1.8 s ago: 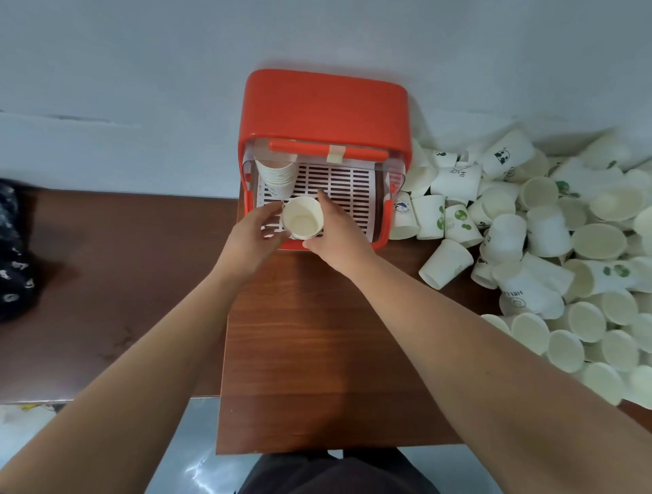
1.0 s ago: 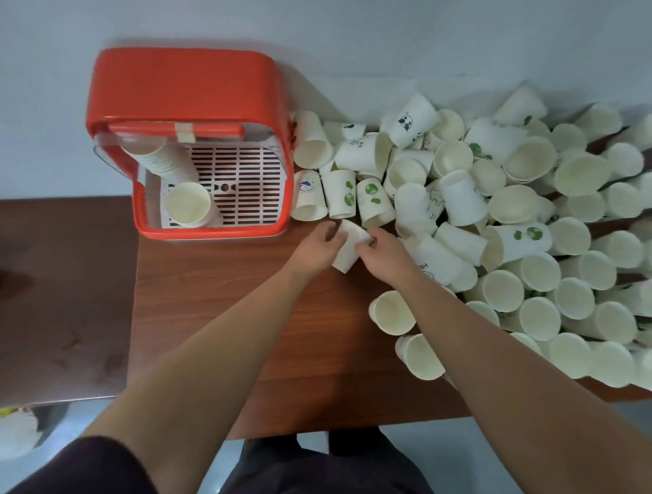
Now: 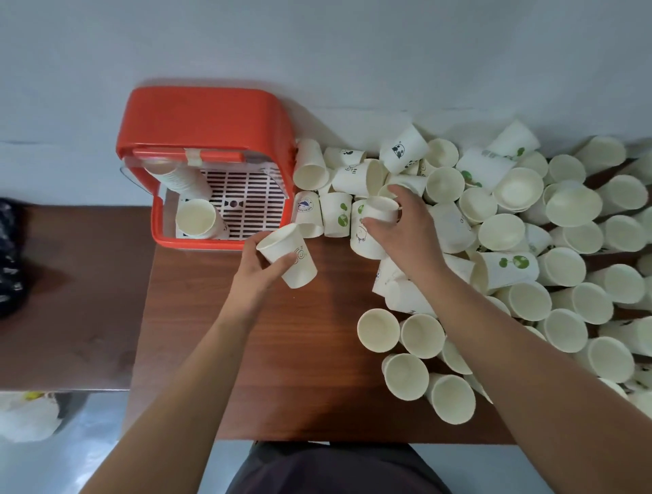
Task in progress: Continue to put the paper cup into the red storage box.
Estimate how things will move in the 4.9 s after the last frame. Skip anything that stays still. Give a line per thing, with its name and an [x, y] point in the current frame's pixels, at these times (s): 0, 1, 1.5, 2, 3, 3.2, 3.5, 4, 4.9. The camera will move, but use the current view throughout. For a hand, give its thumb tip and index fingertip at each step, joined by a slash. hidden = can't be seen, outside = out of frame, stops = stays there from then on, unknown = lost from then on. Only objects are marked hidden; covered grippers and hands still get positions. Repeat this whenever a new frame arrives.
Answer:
white paper cup with small print: [287, 256] [196, 216] hidden hidden hidden hidden hidden hidden hidden
paper cup with Bear print: [373, 226] [240, 228] [156, 200] [171, 204] [198, 215] stops
white paper cup with faint lettering: [389, 276] [389, 276] [389, 276] [389, 276] [389, 276] [389, 276] [389, 276] [376, 268] [138, 191]
paper cup with HELLO smiley: [409, 296] [409, 296] [409, 296] [409, 296] [409, 296] [409, 296] [409, 296] [400, 295] [276, 234]
left hand: [295, 255]/[276, 234] [204, 238]/[172, 204] [130, 198]/[138, 187] [171, 221]/[160, 185] [236, 277]/[242, 272] [315, 277]/[317, 274] [380, 253]/[367, 254] [383, 260]/[365, 253] [172, 207]/[142, 184]
right hand: [366, 219]/[388, 187] [242, 230]/[258, 212] [165, 212]/[181, 190] [173, 211]/[187, 186] [339, 267]/[352, 250] [411, 289]/[424, 267] [422, 303]/[422, 270] [408, 304]/[408, 272] [278, 232]/[287, 224]

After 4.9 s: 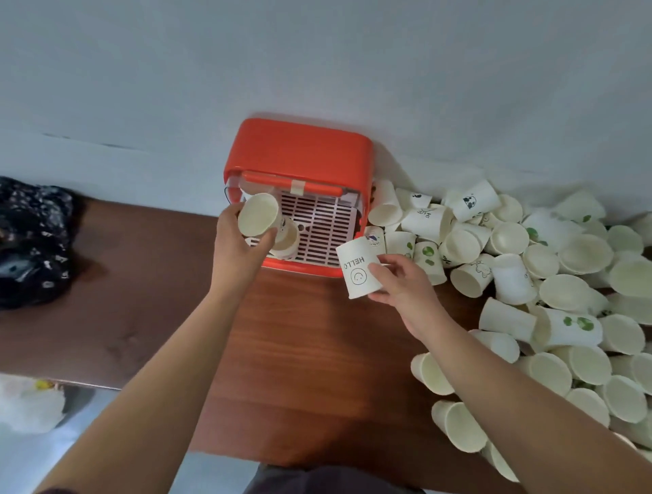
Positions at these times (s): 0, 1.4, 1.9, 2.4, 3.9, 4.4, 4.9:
paper cup with HELLO smiley: [360, 267] [282, 227] [280, 232] [281, 234] [281, 234] [281, 234] hidden
white paper cup: [432, 372] [432, 372] [432, 372] [432, 372] [393, 351] [240, 246] [281, 235]
white paper cup: [459, 425] hidden hidden hidden [448, 393] [348, 283] [325, 239]
left hand: [274, 230]/[248, 205] [252, 234]/[258, 219] [264, 240]/[266, 214] [249, 266]/[250, 252] [396, 373]/[386, 324] [261, 259]/[232, 220] [293, 256]/[278, 218]
right hand: [369, 266]/[374, 259] [268, 240]/[293, 206] [273, 249]/[289, 215] [319, 279]/[333, 256] [442, 405]/[474, 371] [339, 298]/[366, 261] [317, 250]/[348, 217]

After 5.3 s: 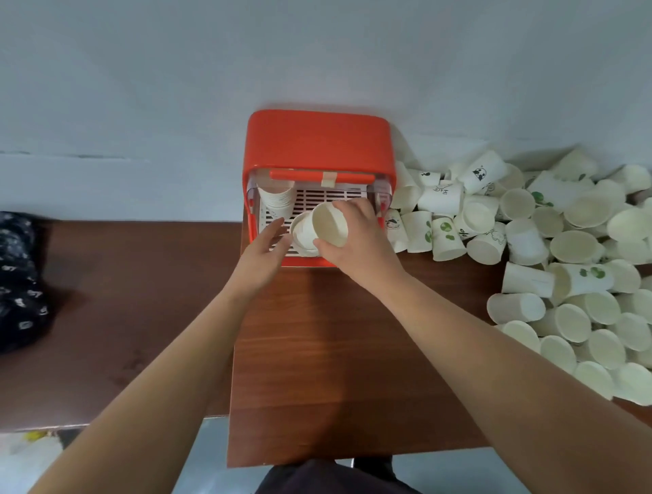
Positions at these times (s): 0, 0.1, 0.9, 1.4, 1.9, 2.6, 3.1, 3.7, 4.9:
white paper cup: [323, 226] [311, 225] [303, 229] [303, 229] [303, 229] [303, 229] [303, 229] hidden hidden
paper cup with blue logo: [395, 230] [395, 230] [395, 230] [397, 221] [400, 269] [376, 314] [288, 263] [294, 220] hidden
paper cup with green globes: [447, 238] [447, 238] [447, 238] [443, 238] [437, 251] [427, 284] [399, 261] [376, 225] [300, 227]
left hand: [292, 232]/[281, 217] [284, 223]/[285, 215] [313, 262]/[312, 257] [416, 237]/[409, 219] [411, 252]/[403, 236] [395, 320]/[364, 301] [305, 275]/[273, 259] [306, 235]/[285, 191] [285, 219]/[287, 219]
right hand: [317, 240]/[332, 203] [304, 240]/[317, 204] [420, 279]/[435, 252] [456, 241]/[466, 230] [448, 263]/[453, 240] [435, 299]/[449, 281] [409, 276]/[423, 246] [381, 233]/[406, 209] [299, 243]/[306, 199]

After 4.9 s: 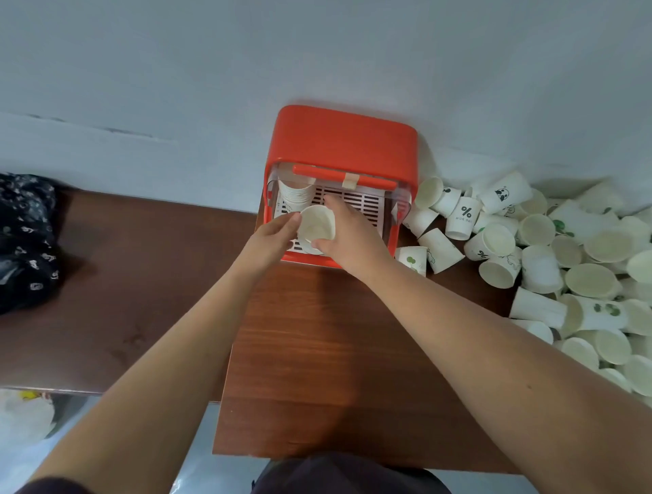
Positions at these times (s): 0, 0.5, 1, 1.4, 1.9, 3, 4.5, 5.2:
paper cup with green globes: [412, 261] [412, 261] [412, 261] [405, 264] [420, 272] [324, 227] hidden hidden
paper cup with line drawing: [441, 250] [441, 250] [440, 249] [429, 252] [451, 264] [386, 223] [343, 194] [332, 188]
stack of white paper cups: [314, 238] [314, 238] [314, 238] [314, 238] [314, 238] [314, 238] [341, 203] [330, 198]
left hand: [303, 215]/[304, 215] [294, 230]/[288, 219] [399, 282]/[392, 279] [421, 266]/[398, 268] [441, 264]/[418, 255] [331, 252]/[319, 204] [319, 219]/[313, 206] [299, 200]/[283, 190]
right hand: [313, 241]/[325, 198] [328, 246]/[345, 216] [454, 263]/[464, 246] [440, 267]/[447, 250] [461, 274]/[467, 251] [392, 233]/[415, 203] [338, 213]/[361, 183] [329, 204]/[346, 187]

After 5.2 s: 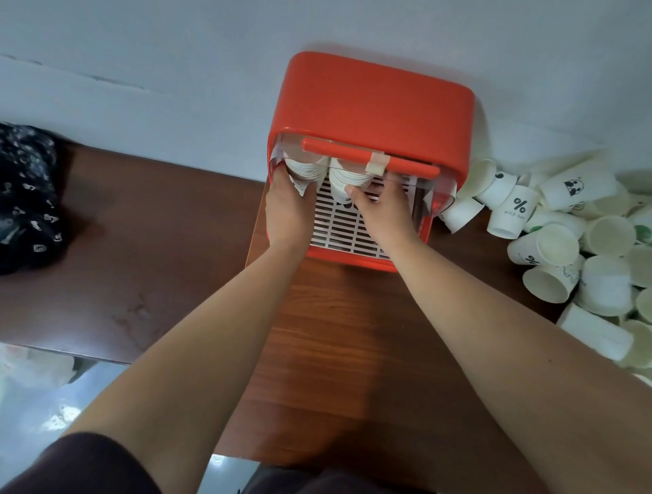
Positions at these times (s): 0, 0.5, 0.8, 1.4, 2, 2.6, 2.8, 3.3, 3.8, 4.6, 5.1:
red storage box: [369, 158] [369, 158] [369, 158] [369, 158] [373, 178] [352, 163] stops
white paper cup: [461, 212] [461, 212] [461, 212] [461, 212] [461, 212] [461, 212] [461, 212] [467, 231] [466, 254] [385, 231] hidden
white paper cup: [545, 247] [545, 247] [545, 247] [545, 247] [545, 247] [545, 247] [542, 247] [535, 249] [537, 251] [447, 247] [388, 240]
left hand: [311, 180]/[292, 165] [329, 235]/[322, 219] [452, 248]/[457, 227] [436, 248]/[439, 241] [297, 170]/[321, 163] [328, 206]/[300, 189] [448, 274]/[452, 257] [456, 240]/[483, 211] [483, 277]/[464, 222] [393, 259]/[380, 203] [375, 227]/[372, 213]
right hand: [348, 187]/[371, 166] [415, 253]/[426, 228] [536, 258]/[565, 230] [519, 221]/[523, 196] [479, 186]/[465, 170] [469, 199]/[472, 185] [529, 244]/[545, 221] [541, 273]/[541, 260] [542, 275]/[549, 281] [433, 266]/[478, 230] [386, 265]/[405, 215]

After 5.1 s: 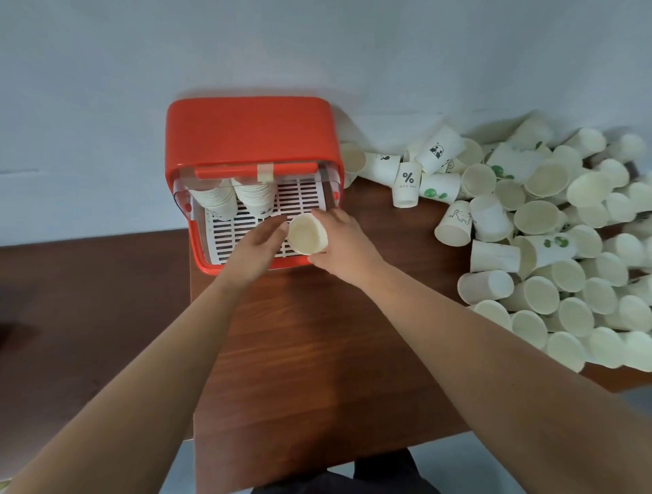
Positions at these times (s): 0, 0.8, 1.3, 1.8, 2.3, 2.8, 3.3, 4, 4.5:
white paper cup: [491, 316] [491, 316] [496, 322] [464, 339] [290, 258] [306, 234] [294, 236] hidden hidden
white paper cup with blue mark: [516, 370] [516, 370] [525, 372] [528, 379] [411, 288] [370, 239] [308, 227] [303, 230] [303, 230]
left hand: [289, 225]/[286, 216] [417, 330]/[420, 316] [501, 343]/[494, 298] [471, 358]/[455, 308] [317, 272]/[266, 222] [318, 260]/[297, 216] [285, 223]/[285, 219] [312, 266]/[311, 252] [508, 331]/[504, 299]
right hand: [310, 255]/[312, 210] [525, 354]/[540, 329] [525, 389]/[551, 357] [536, 401]/[550, 365] [410, 309]/[432, 266] [368, 250]/[391, 221] [303, 241]/[319, 208] [387, 280]/[405, 249] [570, 371]/[601, 350]

